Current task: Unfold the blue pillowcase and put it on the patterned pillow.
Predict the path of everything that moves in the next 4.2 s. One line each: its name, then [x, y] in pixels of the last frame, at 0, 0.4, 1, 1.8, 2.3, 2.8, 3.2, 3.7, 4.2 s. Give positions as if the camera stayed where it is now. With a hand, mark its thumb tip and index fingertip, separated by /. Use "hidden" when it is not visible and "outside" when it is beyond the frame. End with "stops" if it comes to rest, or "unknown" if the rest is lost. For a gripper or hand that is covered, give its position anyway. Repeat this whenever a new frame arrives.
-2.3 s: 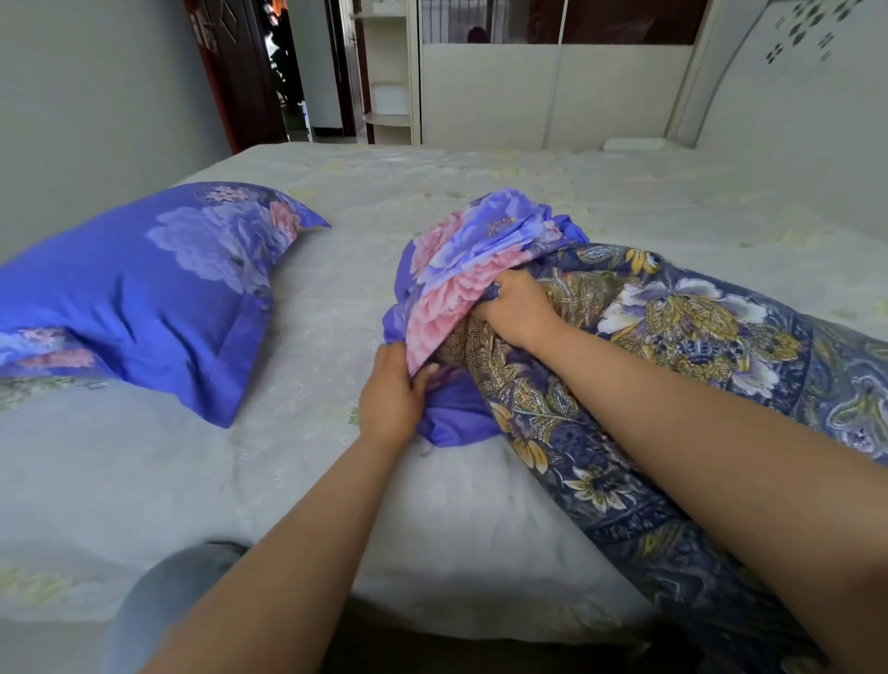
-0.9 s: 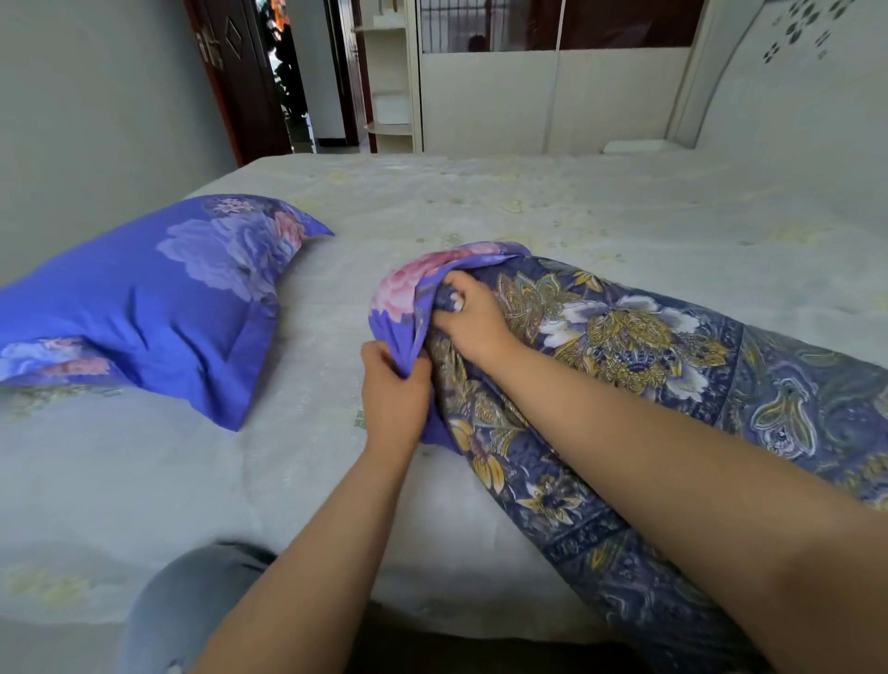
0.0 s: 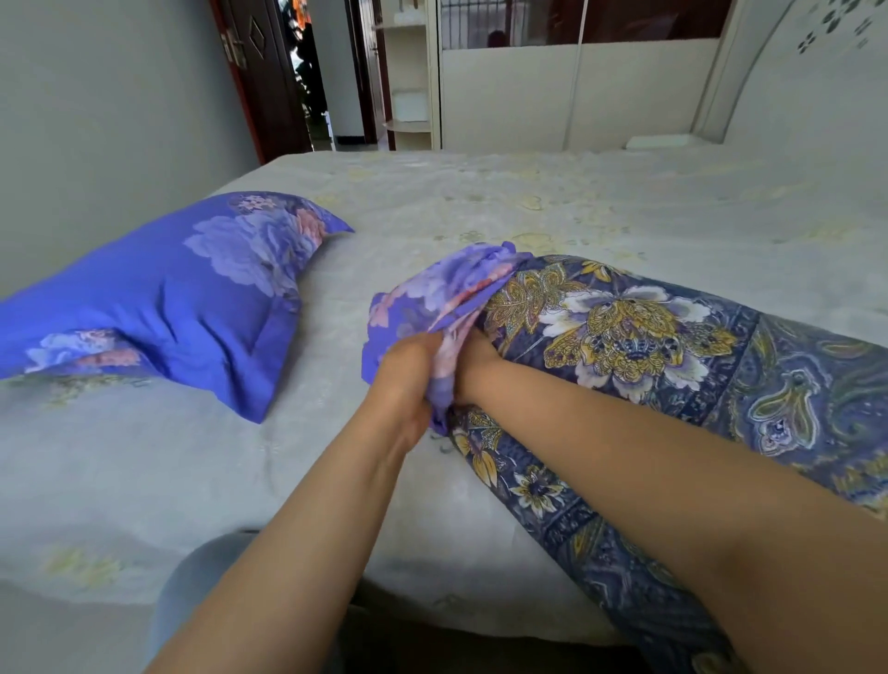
blue floral pillowcase: [433, 299] [424, 300] [429, 309] [459, 228] [409, 271] [453, 290] [412, 334] [387, 320] [378, 323]
dark paisley patterned pillow: [673, 410] [676, 415] [687, 412] [689, 442] [713, 456] [706, 467] [659, 484] [631, 455] [633, 470]
left hand: [433, 329]/[449, 343] [380, 342]/[385, 335] [436, 321]/[454, 328] [461, 256]/[448, 235] [525, 280]/[521, 282] [455, 193]/[448, 204] [413, 198]/[407, 225] [315, 163]/[331, 196] [298, 153]/[322, 191]
right hand: [437, 355]/[446, 320] [411, 391]/[395, 361] [439, 392]/[420, 371] [481, 308]/[506, 299] [506, 330]/[499, 327] [534, 251]/[547, 260] [525, 274]/[544, 311] [565, 258]/[555, 247] [507, 217]/[495, 243]

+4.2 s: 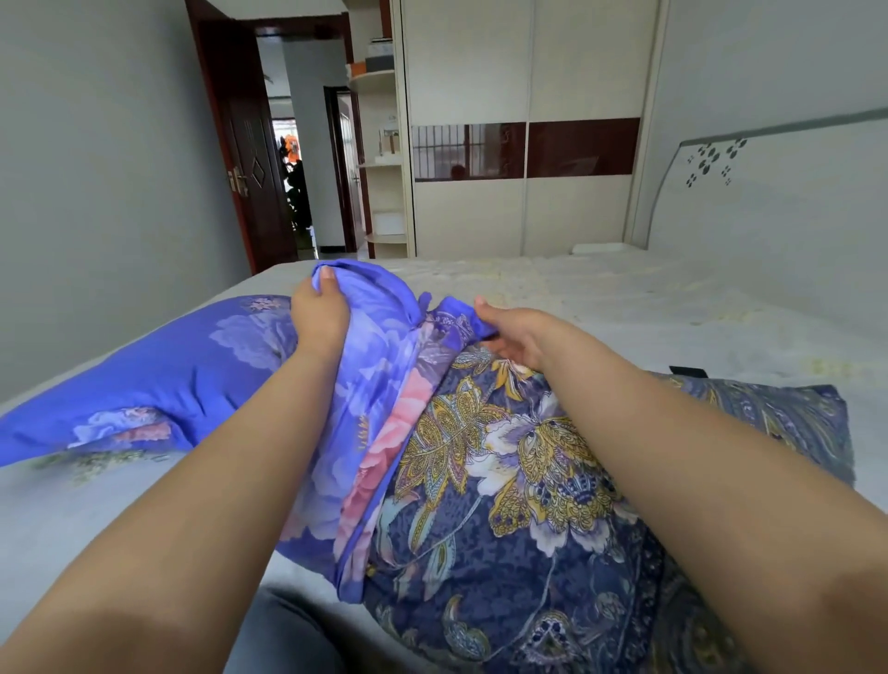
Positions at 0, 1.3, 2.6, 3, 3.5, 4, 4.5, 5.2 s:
blue floral pillowcase: [377, 392] [418, 415] [423, 405] [444, 404] [463, 426] [460, 448] [464, 452] [473, 457]
dark paisley patterned pillow: [590, 500] [635, 434] [617, 410] [663, 408] [683, 433] [684, 441] [689, 448] [705, 483]
left hand: [323, 268]/[338, 293] [389, 397]/[381, 392] [378, 400]/[346, 408] [323, 392]/[322, 403] [397, 383]/[400, 355] [399, 412]/[416, 416] [440, 447]/[429, 409] [381, 407]/[366, 418]
right hand: [474, 308]/[466, 327] [508, 401]/[504, 392] [506, 441]/[500, 445] [554, 378]/[567, 395] [524, 356]/[530, 385] [500, 361]/[504, 365] [575, 336]/[581, 336] [573, 472]/[578, 511]

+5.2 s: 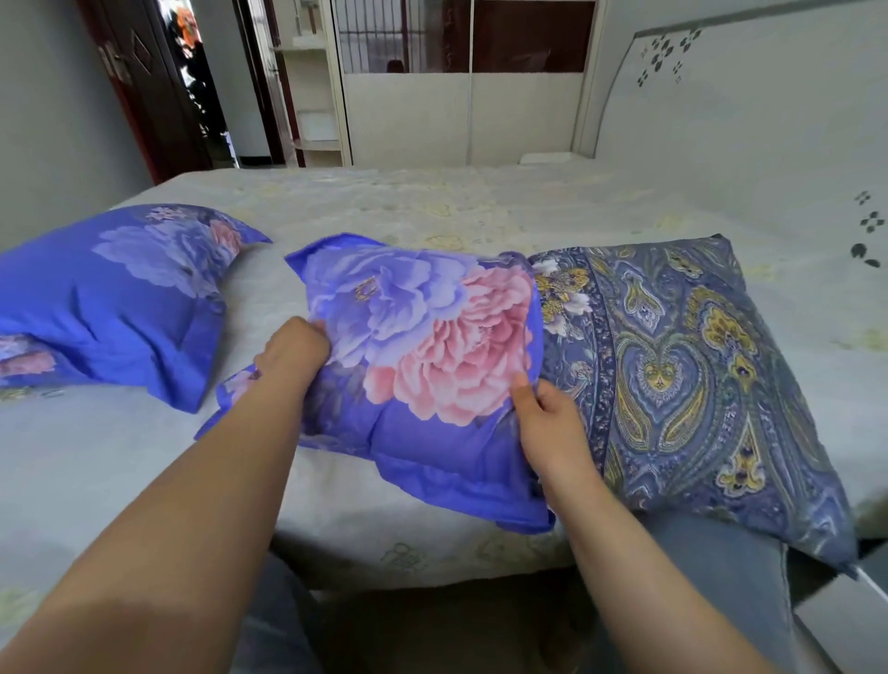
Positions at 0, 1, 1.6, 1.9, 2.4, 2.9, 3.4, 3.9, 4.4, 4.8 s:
blue floral pillowcase: [416, 368] [424, 361] [422, 366] [411, 357] [440, 319] [434, 286] [430, 376] [407, 392] [416, 381] [391, 380]
dark paisley patterned pillow: [638, 375] [611, 264] [597, 270] [611, 303] [635, 282] [676, 428] [651, 348] [637, 369] [625, 379] [630, 375]
left hand: [315, 323]/[300, 336] [403, 294]/[380, 310] [392, 299]/[372, 297] [391, 295]/[361, 288] [434, 368]/[421, 273] [294, 83]/[295, 59] [395, 321]/[349, 309] [441, 280]/[427, 290] [377, 348]/[373, 333] [442, 312]/[437, 322]
right hand: [516, 374]/[520, 410] [473, 239]/[504, 259] [489, 244]/[499, 229] [425, 342]/[441, 300] [504, 298]/[493, 287] [503, 106]/[487, 109] [425, 316]/[447, 273] [396, 363]/[400, 318] [464, 324]/[461, 333] [453, 309]/[438, 327]

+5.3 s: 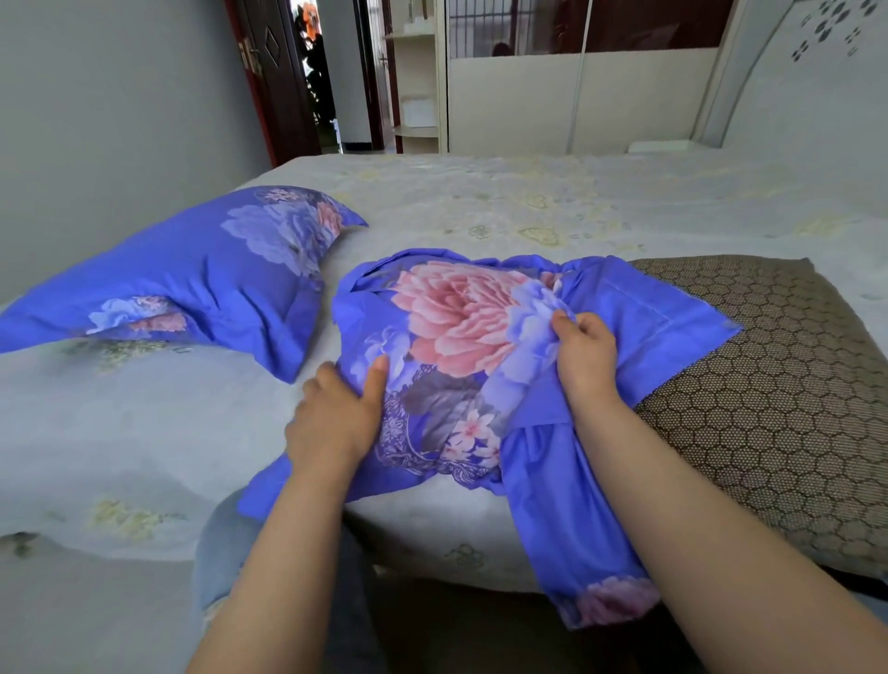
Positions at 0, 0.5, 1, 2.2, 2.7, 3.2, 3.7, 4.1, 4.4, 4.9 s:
blue floral pillowcase: [479, 375] [472, 366] [478, 345] [520, 366] [545, 372] [559, 407] [534, 415] [524, 425] [507, 421] [513, 428]
dark paisley patterned pillow: [742, 410] [744, 420] [749, 406] [874, 384] [870, 388] [850, 312] [815, 323] [797, 349] [783, 349] [795, 351]
left hand: [380, 363]/[340, 380] [349, 351]/[335, 363] [353, 314]/[352, 325] [354, 330]/[332, 315] [519, 262]/[456, 250] [527, 268]/[499, 269] [495, 235]/[484, 250] [571, 265]/[566, 276] [484, 290]/[449, 273] [485, 294]/[467, 294]
right hand: [556, 318]/[565, 336] [499, 366]/[566, 320] [532, 437]/[576, 427] [603, 259]/[680, 259] [705, 295]/[720, 318] [691, 340]/[718, 327] [559, 279]/[592, 309] [570, 302]/[587, 320] [592, 287]/[603, 312] [587, 285]/[596, 308]

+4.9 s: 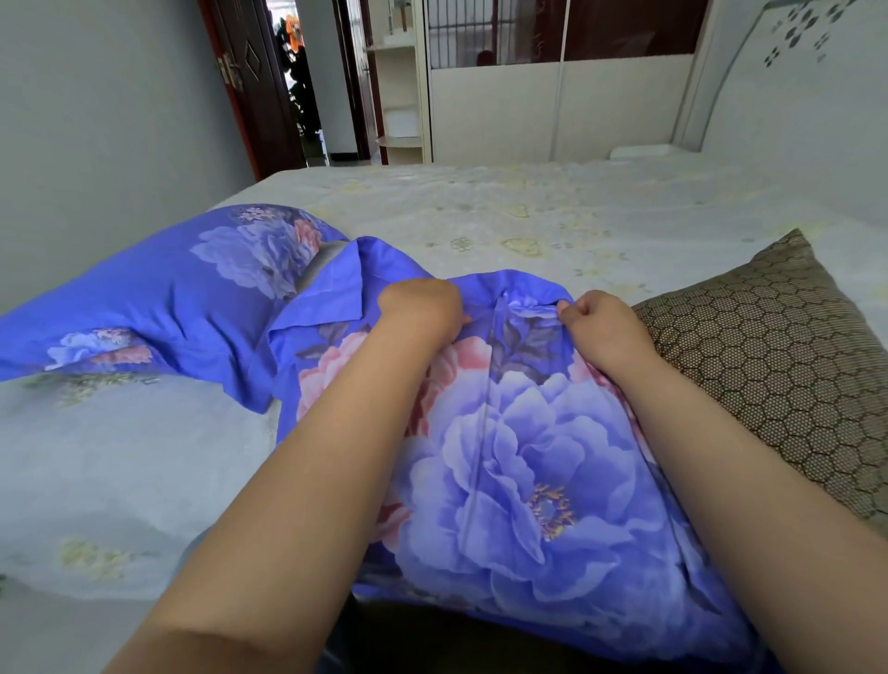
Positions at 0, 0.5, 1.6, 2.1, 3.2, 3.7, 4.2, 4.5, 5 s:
blue floral pillowcase: [493, 452] [490, 454] [486, 444] [497, 398] [489, 323] [491, 334] [497, 329] stops
dark paisley patterned pillow: [770, 368] [762, 377] [785, 371] [803, 316] [701, 337] [682, 334] [679, 340] [675, 339] [684, 334]
left hand: [461, 315]/[443, 314] [498, 296]/[490, 310] [382, 267]/[377, 293] [328, 244]/[338, 264] [411, 332]/[401, 340] [416, 355]/[404, 368] [407, 373]/[406, 390] [397, 328]/[397, 332] [419, 338]/[403, 346]
right hand: [563, 303]/[572, 326] [545, 315]/[561, 332] [580, 302]/[582, 319] [560, 228]/[582, 243] [471, 331]/[474, 313] [437, 366]/[451, 354] [440, 384]/[428, 368] [430, 367]/[434, 348] [466, 348]/[466, 343]

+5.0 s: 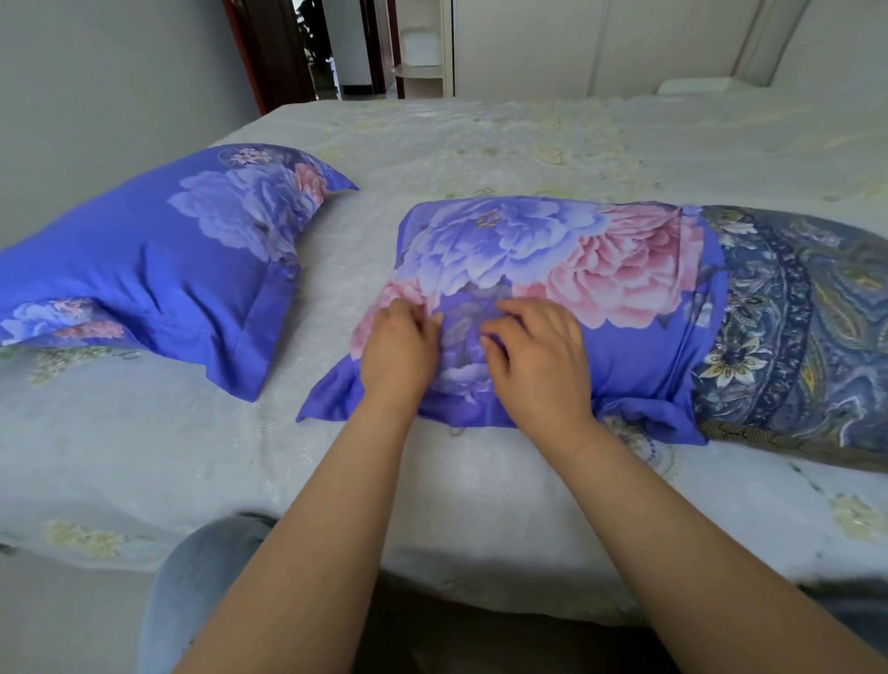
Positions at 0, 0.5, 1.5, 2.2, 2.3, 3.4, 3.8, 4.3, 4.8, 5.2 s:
blue floral pillowcase: [534, 306] [516, 309] [507, 302] [515, 315] [516, 317] [514, 318] [514, 316] [539, 325] [524, 330] [526, 337]
dark paisley patterned pillow: [784, 333] [812, 347] [800, 351] [766, 336] [767, 335] [721, 328] [719, 327] [778, 337] [784, 340] [803, 343]
left hand: [437, 315]/[417, 323] [419, 308]/[419, 320] [519, 321]/[535, 316] [378, 361]/[381, 361] [378, 356]/[381, 364] [364, 367]/[372, 379] [381, 366]/[403, 372] [417, 398]/[432, 390] [431, 406]/[421, 392] [421, 428]/[438, 426]
right hand: [494, 335]/[494, 329] [581, 320]/[662, 299] [521, 376]/[580, 302] [409, 361]/[422, 368] [423, 366]/[424, 374] [389, 356]/[409, 348] [428, 332]/[436, 344] [463, 355]/[465, 356] [444, 357]/[430, 379] [442, 380]/[452, 380]

